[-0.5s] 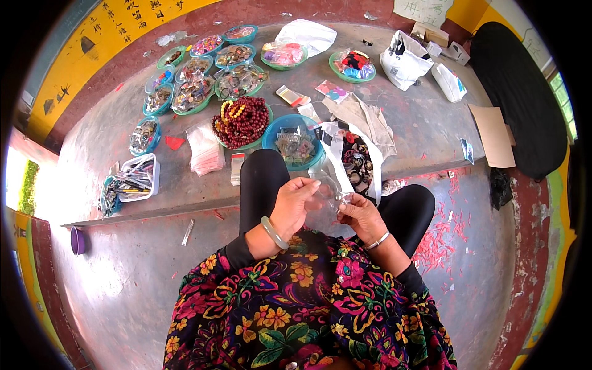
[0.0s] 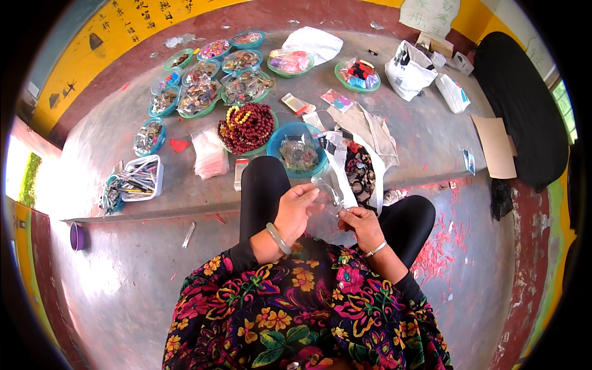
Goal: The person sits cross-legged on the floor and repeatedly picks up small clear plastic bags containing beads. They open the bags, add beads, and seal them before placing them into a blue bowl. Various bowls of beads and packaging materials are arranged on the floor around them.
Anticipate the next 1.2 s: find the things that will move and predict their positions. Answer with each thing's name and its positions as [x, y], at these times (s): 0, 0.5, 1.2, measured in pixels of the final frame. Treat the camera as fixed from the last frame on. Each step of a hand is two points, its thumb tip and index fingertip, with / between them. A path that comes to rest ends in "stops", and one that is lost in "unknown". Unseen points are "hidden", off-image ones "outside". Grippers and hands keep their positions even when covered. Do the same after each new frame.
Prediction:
small clear plastic bead bag: [327, 195] [296, 151] [297, 150]
left hand: [313, 188]/[315, 187] [287, 152]/[284, 151] [315, 212]/[317, 213]
right hand: [343, 212]/[341, 219] [366, 210]/[355, 210] unknown

